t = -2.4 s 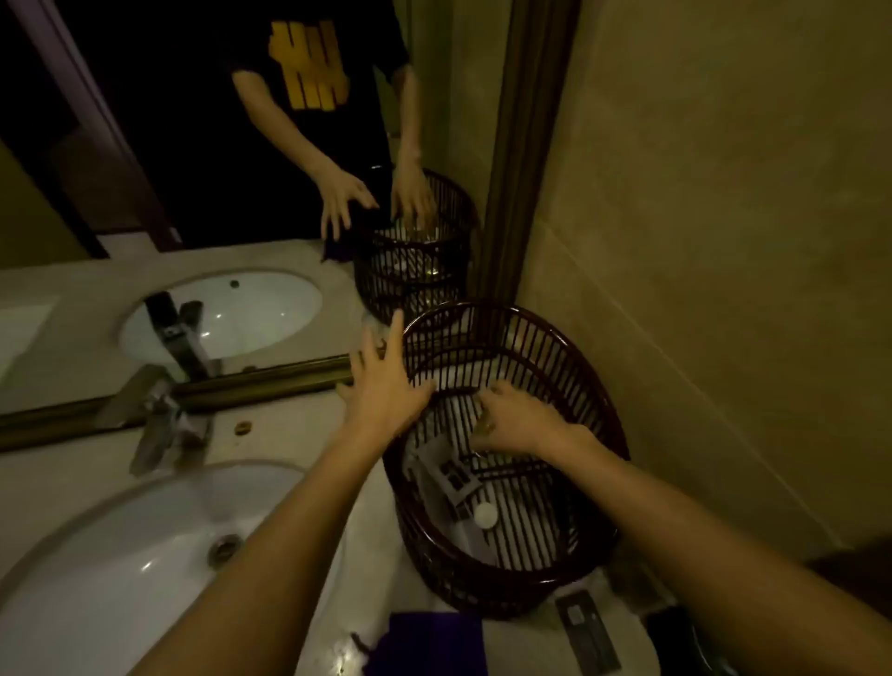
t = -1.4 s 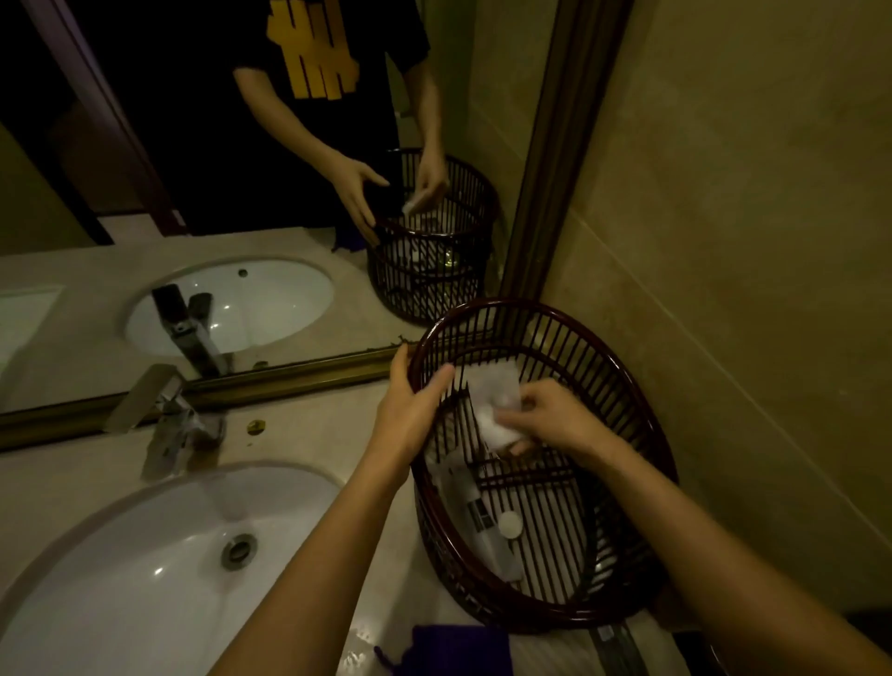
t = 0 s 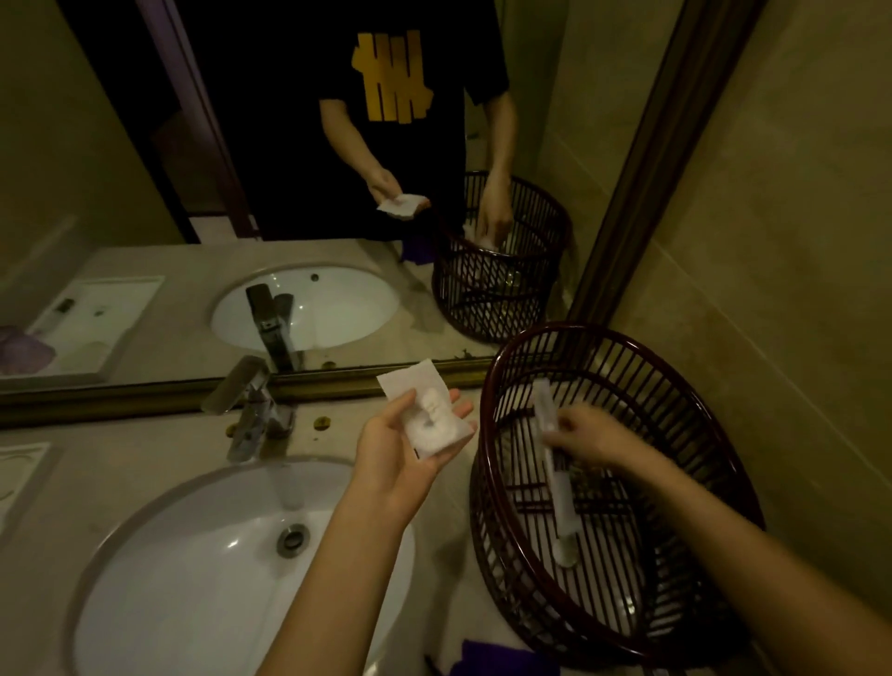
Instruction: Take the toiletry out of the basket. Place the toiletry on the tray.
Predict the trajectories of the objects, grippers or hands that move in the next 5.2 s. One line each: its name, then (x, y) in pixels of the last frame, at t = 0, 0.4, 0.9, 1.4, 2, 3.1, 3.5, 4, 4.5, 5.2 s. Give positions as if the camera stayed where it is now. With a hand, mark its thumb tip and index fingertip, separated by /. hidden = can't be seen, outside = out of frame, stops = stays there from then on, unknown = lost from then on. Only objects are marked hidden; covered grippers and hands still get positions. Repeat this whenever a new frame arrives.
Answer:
small square white sachet: (425, 408) (501, 421) (445, 399) (434, 414) (490, 403) (494, 418) (497, 411) (477, 414) (455, 417) (187, 460)
long narrow toothbrush packet: (555, 457) (473, 388) (435, 425) (418, 439) (479, 426) (480, 434) (481, 437) (508, 439) (445, 448) (161, 528)
long white comb packet: (508, 516) (508, 516) (508, 516) (508, 495) (566, 464) (490, 454) (493, 456) (515, 466) (453, 480) (213, 518)
small round white soap: (564, 552) (564, 552) (564, 552) (564, 552) (564, 552) (564, 552) (546, 510) (508, 425) (443, 452) (155, 525)
yellow glass cup: hidden (580, 459) (580, 459) (580, 459) (580, 459) (580, 459) (580, 459) (579, 464) (578, 468) (451, 386)
left hand: (424, 395)/(444, 394) (452, 351)/(498, 362) (456, 403)/(465, 391) (432, 396)/(454, 408) (478, 370)/(513, 397) (500, 411)/(516, 417) (498, 392)/(515, 409) (492, 374)/(541, 387) (466, 419)/(476, 407) (201, 474)/(250, 439)
right hand: (540, 437)/(548, 443) (476, 360)/(482, 363) (542, 463)/(547, 469) (513, 519)/(520, 514) (560, 438)/(562, 447) (546, 523)/(546, 510) (540, 498)/(528, 486) (502, 423)/(514, 403) (559, 489)/(567, 428) (428, 414)/(481, 336)

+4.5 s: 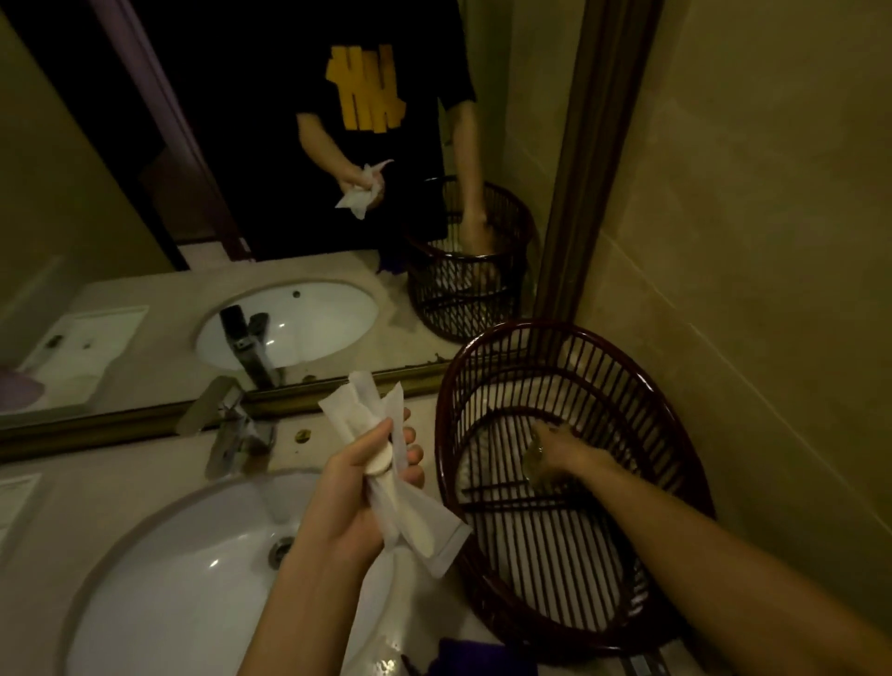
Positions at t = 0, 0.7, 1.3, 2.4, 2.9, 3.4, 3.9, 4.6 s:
small square white sachet: (392, 422) (111, 484) outside hidden hidden hidden hidden outside
long narrow toothbrush packet: (379, 453) (130, 524) outside outside outside outside outside outside
long white comb packet: (400, 484) (115, 557) outside outside outside outside outside outside
small round white soap: (376, 457) (52, 558) outside outside outside hidden hidden hidden
yellow glass cup: (545, 463) (362, 391) outside outside outside stops
left hand: (400, 424)/(415, 410) (116, 496)/(181, 459) outside outside outside outside outside outside
right hand: (528, 485)/(537, 423) (347, 421)/(398, 343) outside outside outside outside outside outside

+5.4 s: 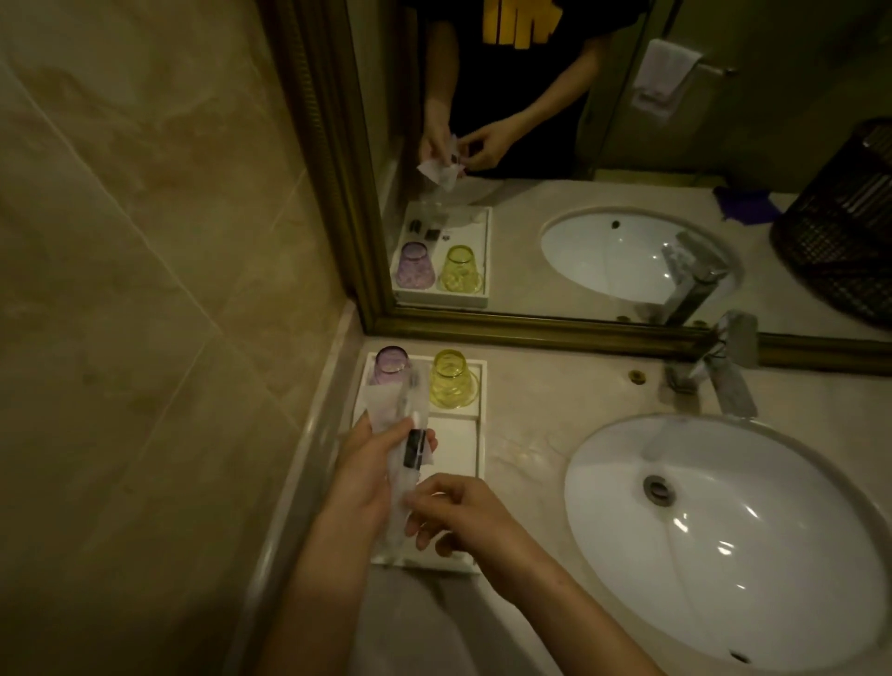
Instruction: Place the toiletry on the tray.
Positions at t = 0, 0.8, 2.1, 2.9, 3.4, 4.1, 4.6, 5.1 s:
small square white sachet: (386, 415) (374, 443) (451, 448) (458, 447) (456, 439) stops
long narrow toothbrush packet: (413, 449) (417, 491) (420, 493) (420, 493) (421, 470) (422, 489) stops
long white comb packet: hidden (388, 520) (388, 520) (388, 473) stops
left hand: (414, 422)/(413, 406) (385, 450)/(388, 428) (406, 536)/(408, 512) (396, 538)/(402, 518) (400, 532)/(396, 494) (382, 569)/(391, 555) (399, 558)/(388, 523) (417, 570)/(430, 533)
right hand: (406, 489)/(405, 510) (412, 515)/(432, 539) (454, 475)/(441, 459) (462, 485)/(453, 473) (402, 503)/(392, 471) (436, 493)/(426, 476) (420, 511)/(419, 464) (440, 458)/(426, 436)

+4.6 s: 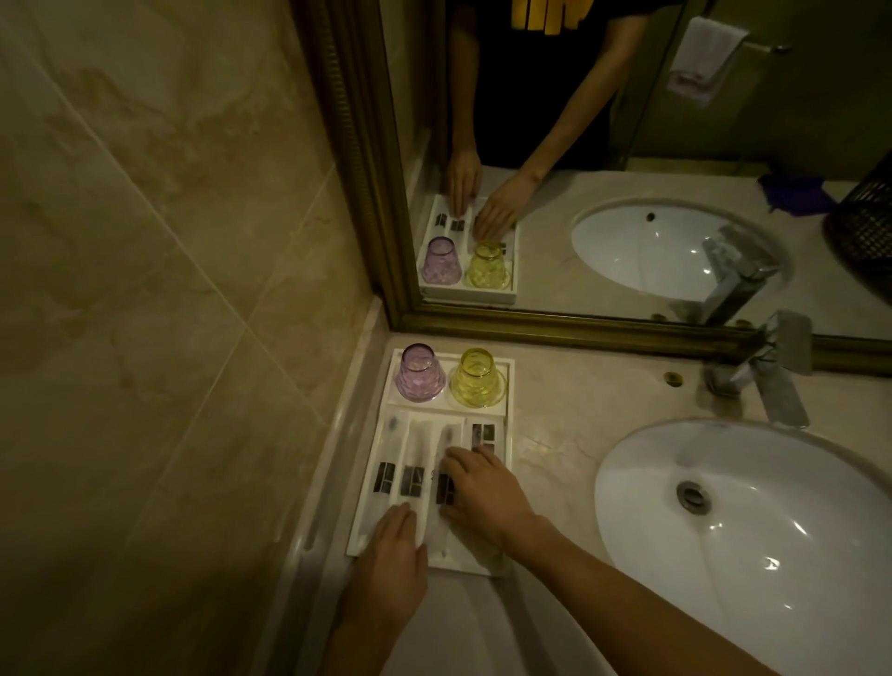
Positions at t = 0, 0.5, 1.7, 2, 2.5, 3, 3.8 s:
left hand: (424, 557)/(412, 521) (441, 570)/(455, 533) (491, 551)/(500, 548) (480, 523)/(480, 480) (476, 519)/(478, 467) (465, 534)/(462, 479) (439, 495)/(426, 444)
right hand: (445, 510)/(444, 463) (465, 458)/(451, 435) (522, 474)/(507, 447) (493, 496)/(483, 467) (499, 443)/(489, 411) (484, 369)/(471, 341) (488, 372)/(476, 348)

